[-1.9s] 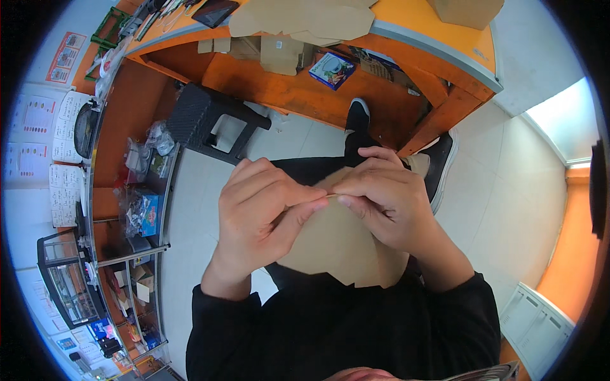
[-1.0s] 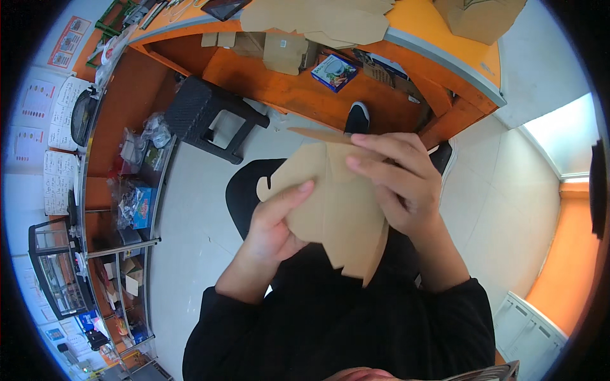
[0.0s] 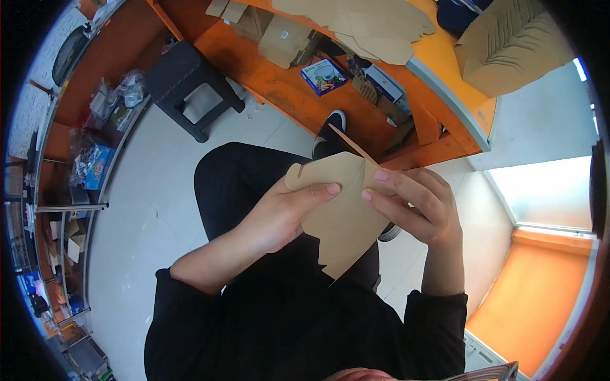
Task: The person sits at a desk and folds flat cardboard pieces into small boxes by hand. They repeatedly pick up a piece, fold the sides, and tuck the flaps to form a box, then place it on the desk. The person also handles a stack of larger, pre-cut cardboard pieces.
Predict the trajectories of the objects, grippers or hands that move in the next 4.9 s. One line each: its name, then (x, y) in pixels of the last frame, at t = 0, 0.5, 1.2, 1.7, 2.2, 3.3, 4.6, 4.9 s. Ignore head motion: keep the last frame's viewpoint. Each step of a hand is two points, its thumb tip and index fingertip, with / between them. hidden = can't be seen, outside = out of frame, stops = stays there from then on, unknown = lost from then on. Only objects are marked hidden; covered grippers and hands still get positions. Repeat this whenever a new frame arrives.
brown cardboard takeout box: (343, 205) (346, 206) (345, 190) (372, 148) (362, 148) (361, 189) (350, 182) (353, 173)
left hand: (336, 185)/(347, 168) (340, 186)/(355, 169) (327, 157)/(350, 151) (322, 233)/(349, 166) (314, 204)/(322, 176) (342, 199)/(347, 167) (334, 202)/(350, 172) (322, 164)/(344, 146)
right hand: (384, 201)/(374, 191) (391, 200)/(385, 195) (367, 231)/(362, 213) (334, 207)/(343, 186) (330, 205)/(336, 182) (391, 219)/(400, 203) (389, 205)/(419, 188) (379, 221)/(398, 177)

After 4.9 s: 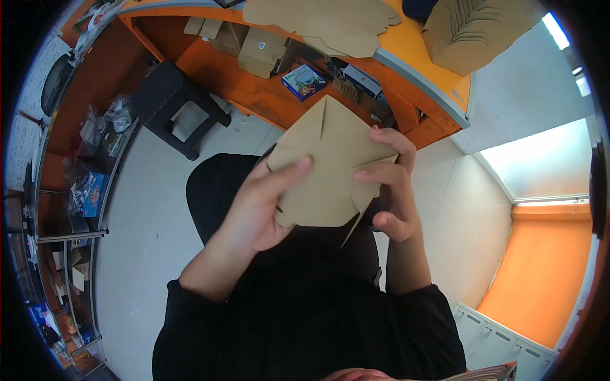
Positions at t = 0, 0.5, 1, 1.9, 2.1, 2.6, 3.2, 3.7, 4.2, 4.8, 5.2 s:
brown cardboard takeout box: (332, 164) (317, 143) (322, 152) (331, 146) (323, 185) (309, 205) (311, 203) (351, 187) (340, 203) (349, 196) (362, 185)
left hand: (301, 159)/(322, 141) (333, 218)/(321, 150) (334, 245)/(337, 181) (304, 200)/(301, 166) (315, 204)/(303, 158) (308, 186)/(276, 141) (302, 182)/(304, 165) (338, 182)/(342, 167) (339, 188)/(343, 180) (347, 186)/(351, 170) (355, 178)/(364, 172)
right hand: (364, 206)/(374, 161) (334, 170)/(351, 126) (331, 182)/(347, 128) (327, 199)/(327, 163) (316, 204)/(317, 165) (314, 194)/(312, 171) (330, 183)/(322, 170) (388, 163)/(384, 145) (383, 195)/(373, 182) (383, 188)/(375, 183) (387, 183)/(391, 177)

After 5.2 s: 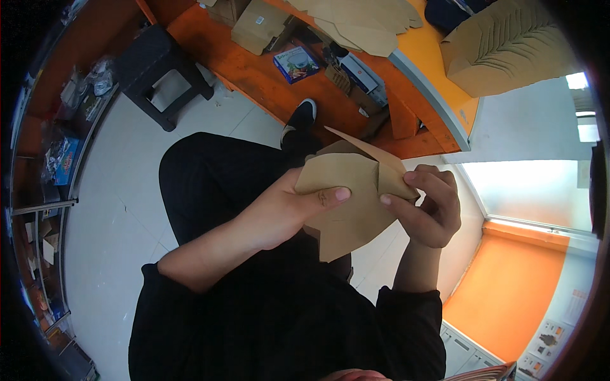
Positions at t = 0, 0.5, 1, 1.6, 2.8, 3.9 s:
brown cardboard takeout box: (353, 195) (352, 190) (337, 209) (336, 206) (336, 181) (345, 166)
left hand: (347, 188)/(356, 179) (346, 207)/(355, 179) (344, 208)/(351, 174) (333, 214)/(344, 193) (321, 168)/(334, 153) (326, 176)/(342, 165)
right hand: (379, 196)/(387, 193) (405, 198)/(403, 159) (379, 194)/(368, 151) (359, 229)/(356, 148) (383, 204)/(373, 188) (368, 197)/(389, 202)

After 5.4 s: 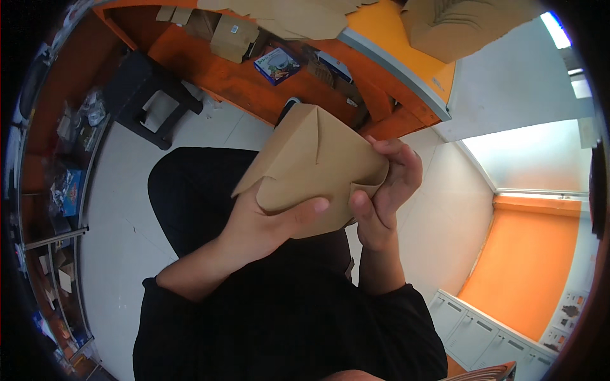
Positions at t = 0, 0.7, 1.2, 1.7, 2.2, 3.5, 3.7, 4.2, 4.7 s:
brown cardboard takeout box: (316, 170) (422, 176) (404, 161) (411, 167) (430, 166) (352, 162) (350, 169) (355, 148) (356, 149)
left hand: (315, 195)/(320, 165) (414, 201)/(412, 177) (410, 203)/(408, 187) (417, 204)/(414, 187) (410, 197)/(409, 178) (317, 226)/(342, 238) (317, 224)/(342, 242) (315, 182)/(318, 108) (325, 187)/(331, 157)
right hand: (353, 198)/(401, 144) (453, 222)/(472, 159) (438, 193)/(432, 144) (426, 200)/(443, 144) (457, 218)/(482, 161) (432, 185)/(403, 123) (418, 185)/(383, 133) (394, 178)/(397, 123) (378, 181)/(403, 129)

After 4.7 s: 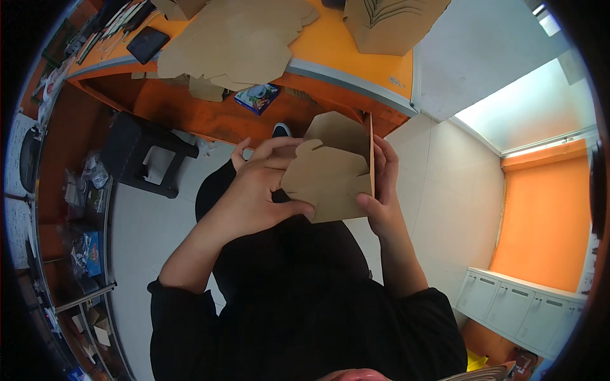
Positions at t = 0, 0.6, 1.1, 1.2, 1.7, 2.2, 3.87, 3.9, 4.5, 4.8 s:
brown cardboard takeout box: (332, 171) (334, 163) (318, 178) (310, 183) (325, 176) (368, 140) (242, 160) (248, 159) (208, 68) outside
tall stack of nested cardboard boxes: (393, 23) (393, 23) (393, 23) (393, 23) (393, 23) (393, 23) outside outside hidden hidden
left hand: (312, 212)/(311, 184) (308, 205)/(310, 181) (301, 207)/(299, 177) (304, 204)/(300, 176) (328, 215)/(314, 202) (363, 177)/(367, 134) (233, 172)/(234, 140) (231, 173)/(233, 141) (149, 112)/(186, 43) unknown
right hand: (357, 196)/(376, 136) (355, 202)/(384, 131) (336, 221)/(359, 142) (330, 226)/(354, 143) (323, 226)/(347, 149) (363, 191)/(397, 120) (399, 81)/(449, 54) (392, 79)/(445, 49) (417, 118)/(463, 40) (427, 182)/(455, 1)

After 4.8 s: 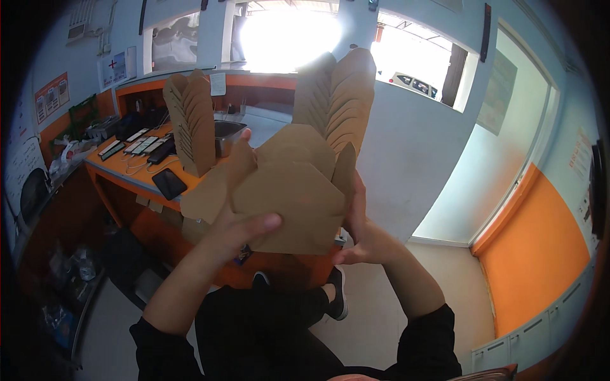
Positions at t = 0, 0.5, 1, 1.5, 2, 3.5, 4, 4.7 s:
brown cardboard takeout box: (289, 192) (377, 149) (454, 59) (365, 18) (353, 44) (361, 60) (351, 55) (300, 167)
tall stack of nested cardboard boxes: (334, 114) (334, 114) (334, 114) (334, 114) (330, 131) (350, 136) (343, 132) (244, 274)
left hand: (284, 216)/(248, 133) (362, 200)/(337, 104) (363, 91)/(322, 45) (342, 102)/(319, 57) (341, 104)/(315, 60) (344, 80)/(309, 51) (339, 67)/(310, 50) (277, 269)/(232, 148)
right hand: (325, 259)/(336, 172) (393, 191)/(417, 140) (480, 91)/(458, 65) (389, 16)/(359, 22) (374, 48)/(363, 48) (390, 56)/(378, 50) (382, 53)/(366, 44) (337, 203)/(344, 116)

